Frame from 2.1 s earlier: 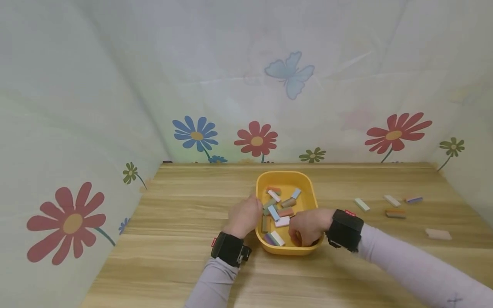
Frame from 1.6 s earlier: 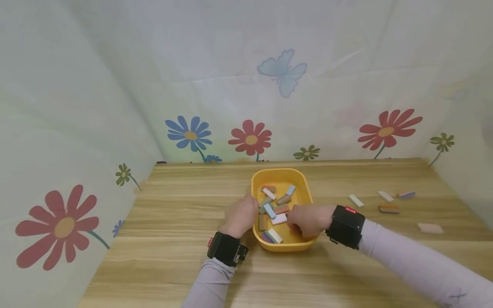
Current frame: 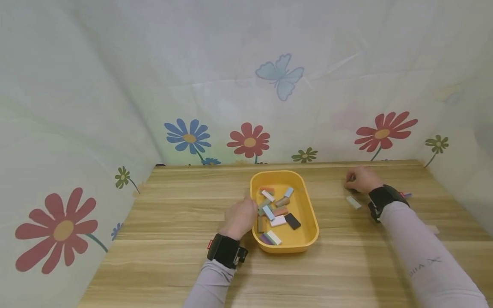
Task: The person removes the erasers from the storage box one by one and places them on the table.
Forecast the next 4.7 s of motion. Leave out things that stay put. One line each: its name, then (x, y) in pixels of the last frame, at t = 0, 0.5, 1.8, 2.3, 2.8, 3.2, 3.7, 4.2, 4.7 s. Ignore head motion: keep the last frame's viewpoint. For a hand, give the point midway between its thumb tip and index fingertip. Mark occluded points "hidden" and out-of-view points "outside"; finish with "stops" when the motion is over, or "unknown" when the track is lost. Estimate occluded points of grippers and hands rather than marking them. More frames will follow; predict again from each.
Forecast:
white eraser: (273, 237) (273, 237) (273, 237) (277, 233) (276, 229) (298, 204) (349, 198) (347, 210) (353, 214)
right hand: (347, 183) (334, 171) (275, 236) (280, 233) (279, 231) (297, 207) (345, 201) (346, 211) (345, 195)

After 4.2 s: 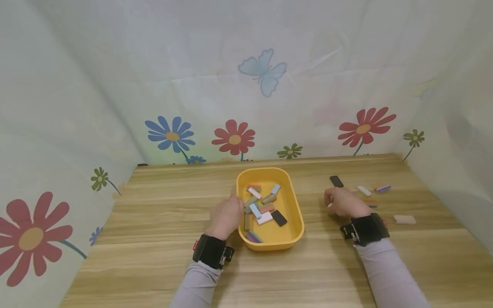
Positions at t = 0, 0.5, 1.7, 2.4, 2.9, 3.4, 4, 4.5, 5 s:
black eraser: (279, 218) (279, 218) (276, 219) (274, 218) (276, 211) (328, 184) (349, 204) (349, 206) (352, 209)
right hand: (331, 206) (329, 190) (274, 215) (274, 215) (276, 211) (324, 186) (347, 204) (347, 205) (330, 185)

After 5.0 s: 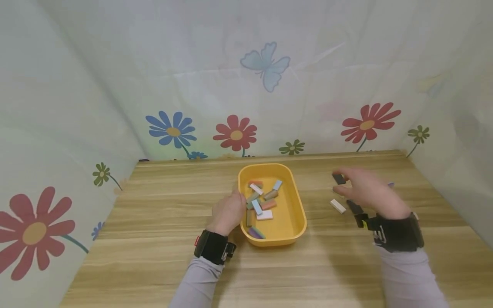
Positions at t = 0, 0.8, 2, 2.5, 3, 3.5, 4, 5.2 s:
purple and teal eraser: (257, 233) (257, 233) hidden hidden hidden (289, 200) (326, 192) (373, 197)
right hand: (332, 182) (257, 227) (253, 227) (252, 226) (254, 226) (288, 203) (324, 195) (362, 200)

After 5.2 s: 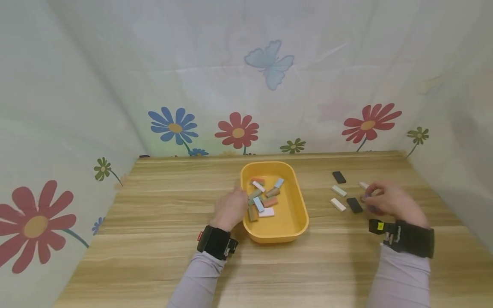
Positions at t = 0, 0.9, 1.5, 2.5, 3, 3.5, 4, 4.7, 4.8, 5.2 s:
purple and teal eraser: (374, 196) (373, 212) stops
wide pale pink eraser: (266, 212) (266, 212) (266, 212) (266, 212) (266, 212) (263, 214) (262, 218) (264, 220) (265, 219) (286, 201)
right hand: (363, 199) (371, 209) (370, 184) (281, 199) (270, 217) (270, 220) (269, 218) (268, 221) (268, 218) (286, 202)

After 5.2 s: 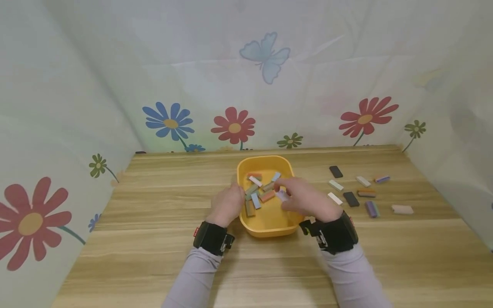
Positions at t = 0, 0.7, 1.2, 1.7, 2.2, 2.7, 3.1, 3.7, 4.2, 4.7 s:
wide pale pink eraser: (282, 196) (317, 189) (317, 196) (319, 200) stops
right hand: (283, 198) (317, 190) (317, 198) (317, 195) (316, 182) (295, 177) (266, 193) (262, 192) stops

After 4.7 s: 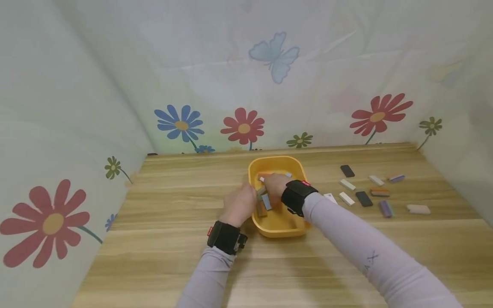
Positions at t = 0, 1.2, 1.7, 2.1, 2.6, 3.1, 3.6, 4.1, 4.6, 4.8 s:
right hand: (271, 192) (349, 166) unknown

